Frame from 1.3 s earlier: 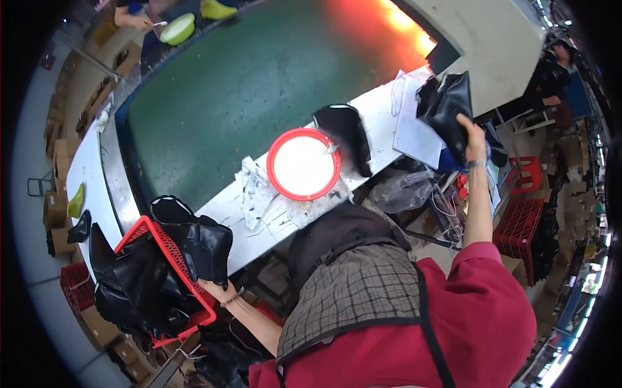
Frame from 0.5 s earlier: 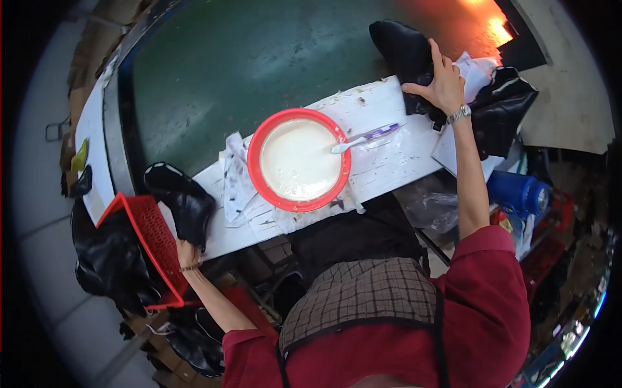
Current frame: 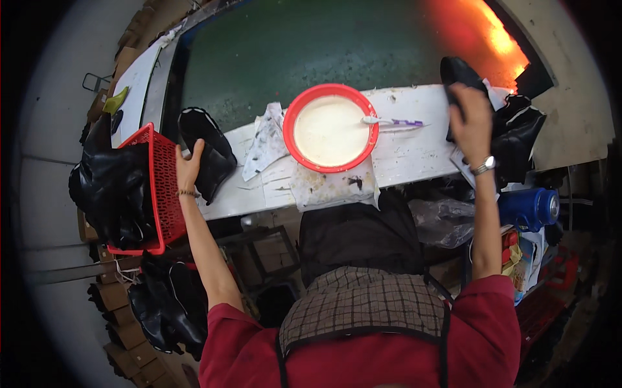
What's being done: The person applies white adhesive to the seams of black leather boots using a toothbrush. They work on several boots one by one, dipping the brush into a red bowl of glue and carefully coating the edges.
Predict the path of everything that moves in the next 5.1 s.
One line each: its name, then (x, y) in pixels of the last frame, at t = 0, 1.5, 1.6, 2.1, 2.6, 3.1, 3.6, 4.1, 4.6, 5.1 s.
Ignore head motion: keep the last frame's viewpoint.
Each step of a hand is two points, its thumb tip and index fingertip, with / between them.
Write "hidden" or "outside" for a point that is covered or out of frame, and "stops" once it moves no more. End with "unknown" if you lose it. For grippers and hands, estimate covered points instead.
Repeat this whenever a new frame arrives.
white and purple toothbrush: (393, 121) (348, 114) (350, 123) (330, 106) (366, 123) (376, 123) (346, 122) (354, 109) (357, 97) (351, 99)
black leather boot upper: (208, 152) (289, 179) (279, 171) (268, 159) (231, 145) (234, 144) (270, 117) (269, 108) (272, 95) (260, 85)
left hand: (202, 142)/(178, 144) (277, 164)/(281, 155) (266, 154)/(269, 147) (250, 147)/(253, 134) (221, 135)/(207, 122) (240, 183)/(216, 150) (269, 168)/(237, 135) (283, 172)/(231, 138) (285, 157)/(234, 126) (271, 140)/(227, 122)
right hand: (449, 111)/(454, 84) (359, 117)/(357, 107) (361, 126)/(358, 114) (343, 107)/(338, 95) (376, 121)/(379, 118) (389, 124)/(391, 119) (359, 127)/(357, 119) (369, 111)/(369, 103) (369, 103)/(368, 90) (364, 108)/(365, 92)

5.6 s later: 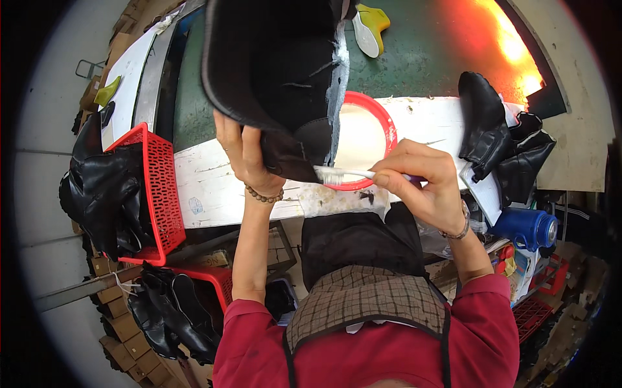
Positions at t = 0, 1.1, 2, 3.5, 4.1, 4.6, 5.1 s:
white and purple toothbrush: (364, 175) (373, 141) (357, 129) (405, 141) (405, 141) (384, 129) (374, 146)
black leather boot upper: (277, 82) (289, 196) (336, 199) (330, 13) stops
black leather boot upper: (483, 123) (483, 123) (483, 123) (488, 93) (263, 204) (298, 203) (297, 187)
left hand: (286, 134)/(252, 112) (242, 185)/(241, 164) (286, 219)/(303, 199) (410, 126)/(404, 65) (258, 218)/(262, 201) (288, 191)/(295, 184) (282, 171)/(285, 181)
right hand: (378, 180)/(376, 171) (388, 144)/(389, 137) (361, 132)/(359, 117) (490, 125)/(496, 116) (413, 145)/(412, 130) (400, 135)/(396, 125) (386, 151)/(385, 136)

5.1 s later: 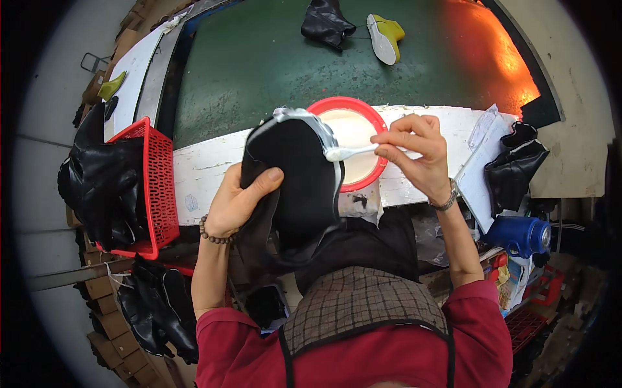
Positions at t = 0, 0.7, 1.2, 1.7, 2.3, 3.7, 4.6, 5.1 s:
white and purple toothbrush: (367, 149) (380, 145) (390, 139) (386, 108) (377, 131) (372, 128) (349, 130) (369, 118)
black leather boot upper: (292, 186) (256, 159) (244, 141) (310, 147) (288, 112) (284, 179) (331, 204) (304, 166)
left hand: (278, 168)/(280, 179) (267, 204)/(235, 153) (243, 193)/(226, 153) (298, 207)/(272, 161) (288, 180)/(250, 140) (237, 208)/(230, 213) (268, 226)/(289, 187) (250, 207)/(258, 182)
right hand: (379, 153)/(378, 138) (392, 147)/(394, 139) (400, 146)/(400, 142) (397, 115)/(397, 107) (388, 139)/(391, 124) (380, 134)/(380, 119) (361, 131)/(358, 120) (380, 121)/(377, 112)

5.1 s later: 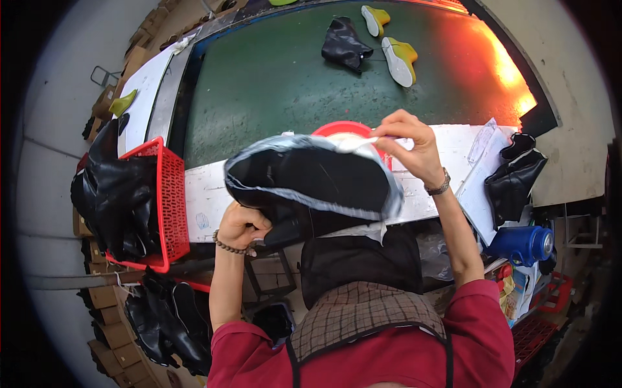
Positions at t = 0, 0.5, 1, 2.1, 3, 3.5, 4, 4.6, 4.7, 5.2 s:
white and purple toothbrush: (371, 141) (402, 165) (407, 167) (399, 163) (374, 171) (363, 184) (384, 159) (392, 162) (367, 172) (371, 149)
black leather boot upper: (311, 186) (304, 74) (346, 80) stops
black leather boot upper: (513, 187) (513, 187) (509, 188) (295, 232) (295, 219) (289, 203) (260, 168) (267, 159) (284, 155) (304, 152)
left hand: (261, 224)/(269, 201) (288, 102)/(284, 85) (327, 103)/(328, 75) (293, 230)/(289, 217) (281, 198)/(281, 189) (264, 190)/(256, 181) (272, 210)/(239, 162) (250, 209)/(245, 167) (263, 207)/(258, 166) (290, 200)/(262, 165)
right hand: (381, 143)/(378, 135) (426, 167)/(431, 156) (516, 180)/(531, 186) (412, 168)/(408, 155) (382, 175)/(379, 162) (371, 186)/(370, 176) (396, 163)/(398, 157) (400, 170)/(400, 163) (380, 179)/(378, 170) (385, 157)/(386, 144)

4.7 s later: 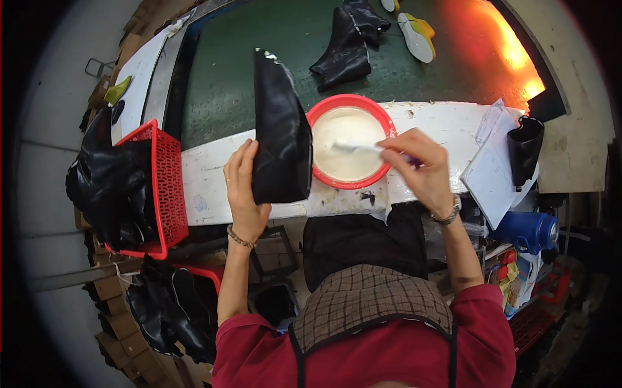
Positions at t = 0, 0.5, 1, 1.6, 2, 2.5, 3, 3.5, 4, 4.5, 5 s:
white and purple toothbrush: (371, 148) (377, 125) (367, 163) (361, 125) (360, 121) (344, 121) (408, 102) (416, 142) stops
black leather boot upper: (282, 131) (304, 127) (293, 101) (292, 175) (299, 177) (333, 194) (265, 136) (230, 56) (255, 61) stops
black leather boot upper: (525, 148) (525, 148) (525, 148) (525, 148) (525, 148) (525, 148) (525, 148) (525, 148) (530, 143) (359, 121) (254, 221)
left hand: (260, 187)/(254, 143) (289, 178)/(257, 142) (274, 146)/(255, 113) (251, 206)/(260, 186) (253, 210)/(270, 188) (287, 219)/(303, 191) (249, 180)/(249, 161) (222, 80)/(216, 67) (235, 83)/(237, 56) (314, 179)/(304, 96) (234, 206)/(266, 175)
right hand: (385, 155)/(384, 146) (391, 132)/(393, 117) (381, 169)/(380, 157) (378, 130)/(377, 117) (376, 123)/(373, 114) (363, 122)/(359, 109) (411, 107)/(411, 100) (463, 142)/(469, 132) (519, 173)/(530, 171) (413, 195)/(419, 171) (420, 145)/(419, 126)

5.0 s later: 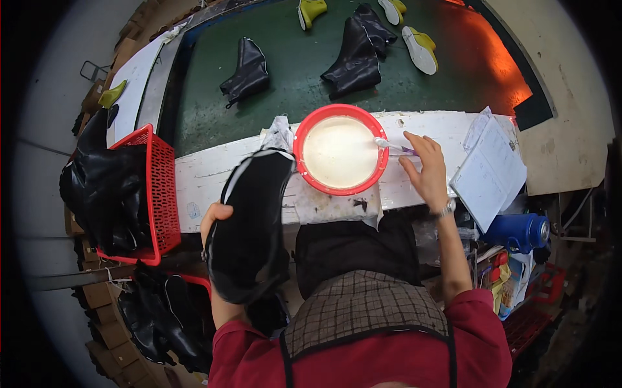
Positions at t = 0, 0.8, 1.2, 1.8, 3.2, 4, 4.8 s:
white and purple toothbrush: (397, 147) (360, 155) (351, 165) (372, 136) (381, 111) (364, 154) (374, 144)
black leather boot upper: (249, 225) (306, 221) (278, 197) (248, 178) (309, 163) (303, 117) (263, 163)
left hand: (230, 210)/(261, 181) (315, 205)/(314, 197) (275, 168)/(275, 161) (245, 149)/(229, 135) (293, 207)/(264, 170) (293, 164)/(248, 135) (231, 201)/(232, 188)
right hand: (408, 152)/(407, 135) (372, 157)/(370, 144) (359, 169)/(360, 158) (382, 133)/(382, 129) (391, 117)/(394, 106) (375, 158)/(376, 145) (386, 141)/(387, 137)

